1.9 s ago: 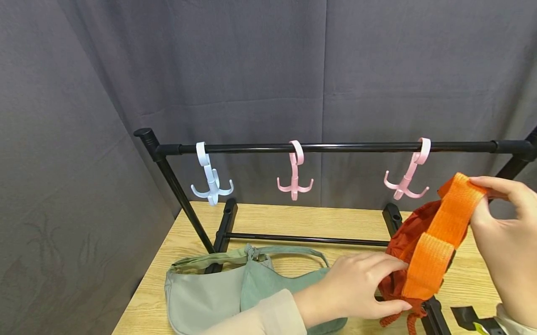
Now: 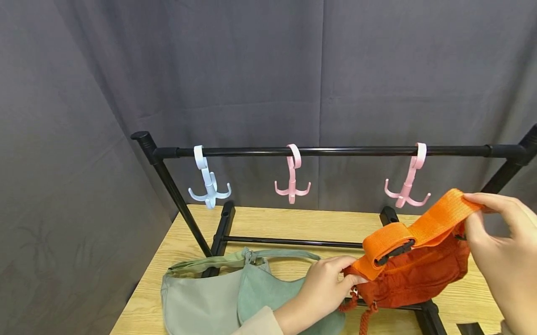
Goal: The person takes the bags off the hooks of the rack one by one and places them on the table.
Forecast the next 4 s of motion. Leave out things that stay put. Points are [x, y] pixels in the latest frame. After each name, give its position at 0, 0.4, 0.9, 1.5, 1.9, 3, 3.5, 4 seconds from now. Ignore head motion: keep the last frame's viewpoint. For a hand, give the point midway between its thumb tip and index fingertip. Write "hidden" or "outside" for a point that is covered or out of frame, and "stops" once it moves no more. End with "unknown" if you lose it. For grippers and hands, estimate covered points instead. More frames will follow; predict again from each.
orange waist bag: [411, 267] [406, 266] [406, 274] [404, 278] [401, 280] [389, 277] [384, 277] [383, 276]
left hand: [361, 264] [354, 255] [351, 250] [345, 241] [345, 236] [341, 229] [337, 225] [335, 223]
right hand: [462, 196] [462, 198] [462, 206] [461, 220] [461, 230] [445, 257] [452, 262] [449, 269]

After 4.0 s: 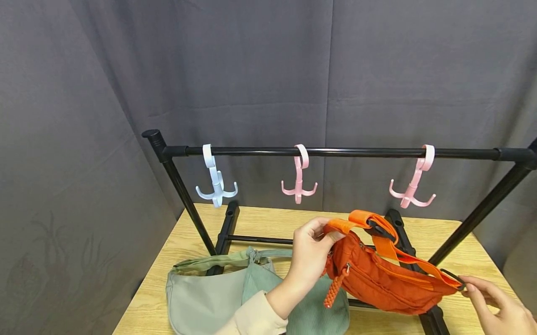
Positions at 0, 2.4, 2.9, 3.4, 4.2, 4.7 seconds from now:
orange waist bag: [388, 277] [397, 280] [400, 280] [407, 283] [407, 296] [398, 302]
left hand: [341, 224] [339, 220] [335, 223] [337, 233] [328, 247] [325, 257]
right hand: [455, 272] [451, 282] [461, 278] [467, 273] [474, 275] [457, 274]

